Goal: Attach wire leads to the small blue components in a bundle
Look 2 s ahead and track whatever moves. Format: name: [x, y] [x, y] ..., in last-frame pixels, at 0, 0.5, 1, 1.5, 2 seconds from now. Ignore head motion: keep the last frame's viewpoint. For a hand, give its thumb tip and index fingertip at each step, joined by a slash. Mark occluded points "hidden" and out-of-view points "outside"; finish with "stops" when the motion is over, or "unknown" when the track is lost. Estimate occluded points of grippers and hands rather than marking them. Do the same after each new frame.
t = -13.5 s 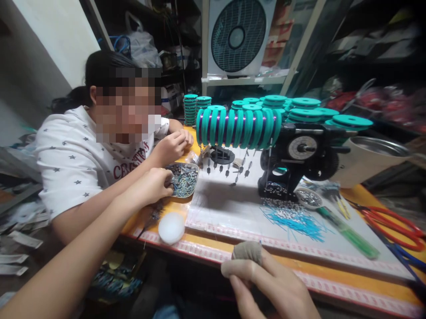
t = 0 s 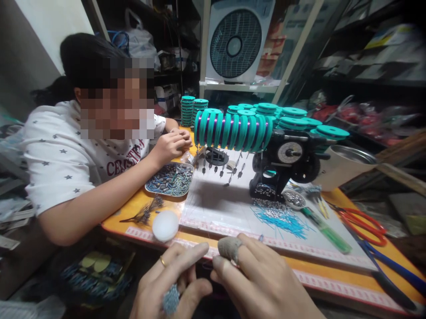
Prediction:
right hand: [221, 267]/[214, 269] [222, 272]/[215, 273] [206, 300]/[206, 291] [255, 280]/[235, 283] [265, 237]/[262, 238]

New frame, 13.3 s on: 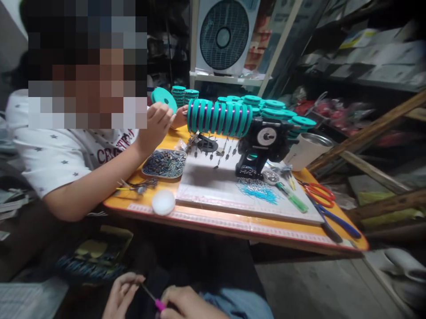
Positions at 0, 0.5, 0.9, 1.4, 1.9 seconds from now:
pink-handled needle tool: [158, 304] [203, 257] [206, 264] [183, 295] [188, 298]
left hand: [131, 282]/[134, 279] [196, 290]/[200, 258] [169, 282]/[176, 261] [148, 266]/[154, 252] [173, 287]/[171, 258]
right hand: [161, 317]/[161, 309] [203, 263]/[198, 268] [200, 266]/[200, 261] [189, 295]/[187, 293] [199, 299]/[185, 298]

